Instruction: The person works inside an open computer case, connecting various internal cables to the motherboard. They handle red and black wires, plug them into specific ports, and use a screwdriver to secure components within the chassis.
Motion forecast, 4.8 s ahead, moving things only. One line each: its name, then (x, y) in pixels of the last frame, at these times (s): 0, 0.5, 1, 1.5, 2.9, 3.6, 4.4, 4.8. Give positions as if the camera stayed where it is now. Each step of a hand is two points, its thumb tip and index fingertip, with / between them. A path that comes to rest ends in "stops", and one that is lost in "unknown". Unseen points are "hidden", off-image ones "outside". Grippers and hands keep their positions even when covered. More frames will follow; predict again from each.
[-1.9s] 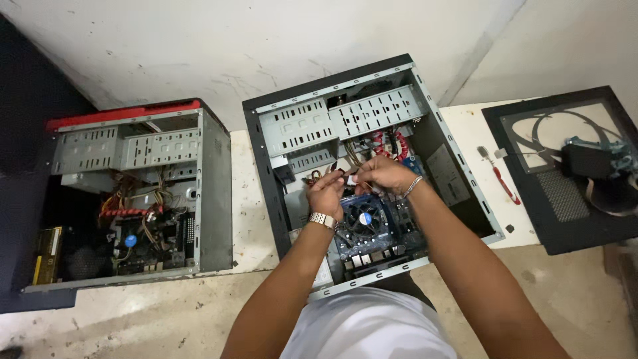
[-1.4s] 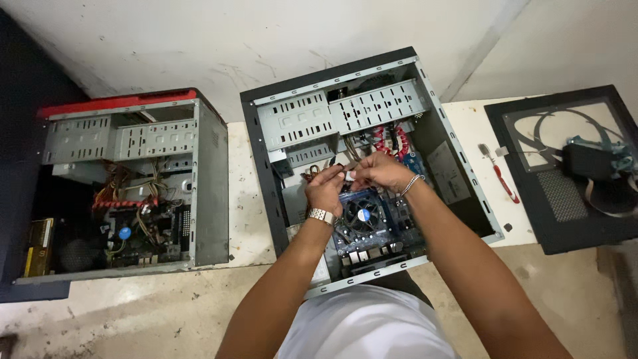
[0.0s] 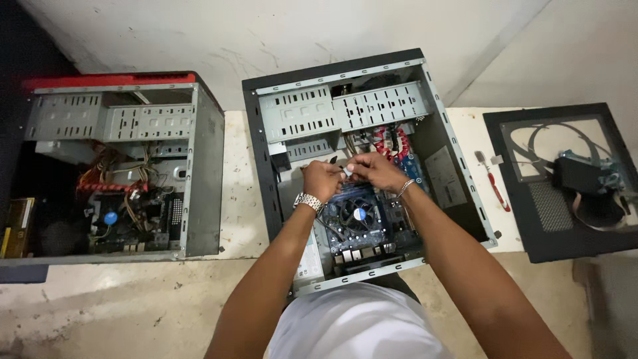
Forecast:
white cable connector: (346, 172) (348, 169) (371, 141) (389, 166) (349, 168) (348, 169) (348, 163) (353, 161)
right hand: (347, 166)/(345, 171) (349, 164)/(346, 167) (371, 144)/(368, 144) (395, 162)/(384, 162) (354, 164)/(351, 167) (352, 165)/(347, 167) (354, 156)/(349, 160) (357, 158)/(355, 163)

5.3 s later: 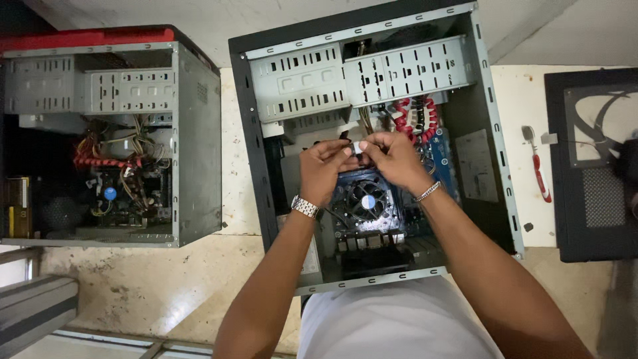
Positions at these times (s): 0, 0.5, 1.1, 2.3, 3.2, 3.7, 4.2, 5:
left hand: (349, 150)/(347, 142) (352, 149)/(349, 142) (351, 146)/(349, 138) (348, 146)/(348, 143) (354, 146)/(352, 144) (352, 149)/(348, 147) (352, 148)/(349, 146) (340, 175)/(332, 150)
right hand: (363, 144)/(360, 152) (364, 145)/(358, 150) (364, 138)/(360, 144) (363, 144)/(356, 145) (358, 148)/(362, 126) (349, 159)/(353, 134) (352, 160)/(355, 142) (463, 192)/(468, 173)

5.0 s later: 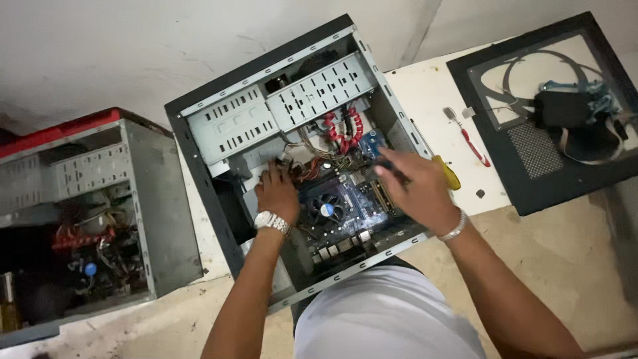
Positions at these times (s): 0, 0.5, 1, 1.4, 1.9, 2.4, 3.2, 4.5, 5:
flat black drive: (563, 108) (563, 108) (563, 108) (563, 108) (563, 108) (563, 108) (563, 108) (549, 112) (538, 152)
left hand: (293, 192)/(281, 172) (302, 183)/(304, 171) (274, 207)/(268, 209) (282, 192)/(277, 196) (274, 195)/(268, 197) (268, 198)/(264, 199) (298, 177)/(287, 177) (320, 230)/(309, 227) (328, 227)/(319, 224)
right hand: (376, 171)/(375, 154) (352, 225)/(353, 221) (338, 252)/(325, 249) (328, 247)/(335, 245) (330, 245)/(340, 243) (334, 233)/(335, 236) (481, 270)/(466, 265) (541, 125)/(581, 100) (554, 150)/(574, 137)

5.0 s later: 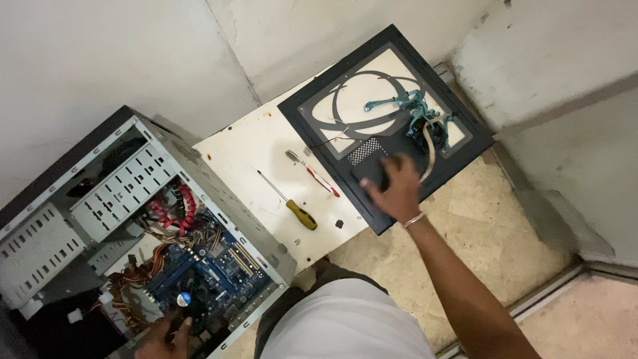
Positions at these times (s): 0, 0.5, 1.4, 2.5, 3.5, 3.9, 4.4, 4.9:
flat black drive: (373, 172) (373, 167) (373, 167) (373, 167) (373, 167) (373, 167) (373, 167) (347, 180)
bundle of teal SATA cables: (413, 106) (413, 106) (413, 106) (426, 86) (299, 154) (273, 153) (255, 169) (255, 169)
beige ribbon cable: (432, 152) (432, 152) (397, 141) (402, 147) (402, 147) (402, 147) (402, 147) (341, 151)
black cooling fan: (427, 137) (430, 138) (407, 130) (422, 138) (422, 138) (422, 138) (420, 135) (419, 141)
left hand: (189, 314)/(184, 311) (188, 314)/(180, 309) (188, 316)/(177, 308) (189, 319)/(183, 313) (179, 326)/(176, 316) (194, 325)/(189, 318) (200, 318)/(192, 308) (199, 319)/(191, 310)
right hand: (370, 176)/(385, 158) (415, 150)/(433, 121) (393, 142)/(399, 142) (443, 99)/(448, 103) (312, 154)/(315, 147) (283, 154)/(292, 154) (399, 147)/(412, 131) (351, 153)/(350, 160)

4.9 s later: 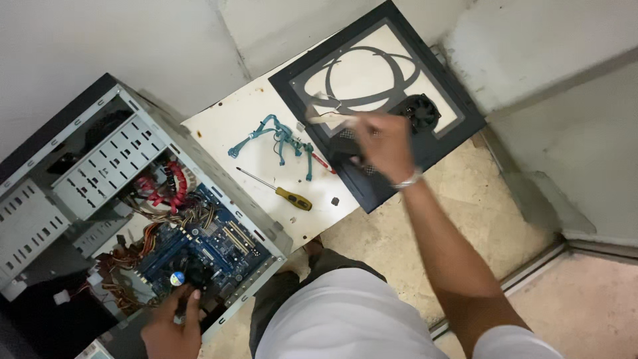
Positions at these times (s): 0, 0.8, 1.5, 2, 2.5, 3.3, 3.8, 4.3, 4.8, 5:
flat black drive: (347, 150) (290, 162) stops
beige ribbon cable: (341, 118) (222, 133) (216, 138) stops
left hand: (196, 295)/(187, 287) (192, 304)/(184, 296) (154, 296)/(159, 284) (149, 284)/(141, 276) (117, 294)/(112, 276) (153, 249)/(157, 244) (128, 262)/(128, 267) (131, 262)/(127, 272) (121, 242)/(125, 253) (125, 261)/(122, 271)
right hand: (352, 120)/(350, 128) (228, 157)/(223, 146) (343, 125)/(340, 124) (337, 170)/(332, 160) (181, 267)/(204, 259) (186, 230)/(195, 229) (211, 232)/(203, 227) (209, 234)/(207, 233) (170, 240)/(171, 237) (172, 237)/(177, 237)

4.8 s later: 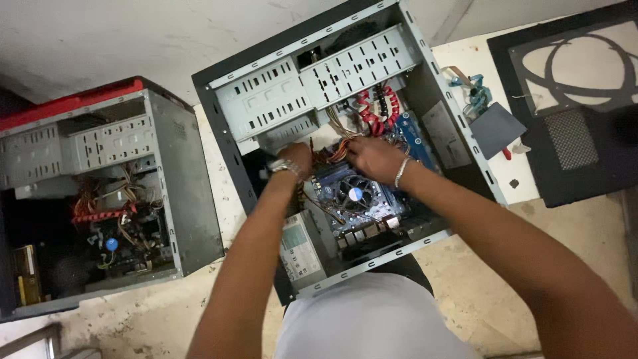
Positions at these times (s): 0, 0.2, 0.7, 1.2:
green RAM sticks: hidden hidden (338, 164) (329, 251)
left hand: (305, 151)/(302, 162) (306, 168)/(304, 175) (316, 195)/(309, 172) (326, 249)/(332, 249)
right hand: (356, 164)/(354, 162) (357, 162)/(357, 164) (368, 174)/(361, 169) (360, 270)/(353, 255)

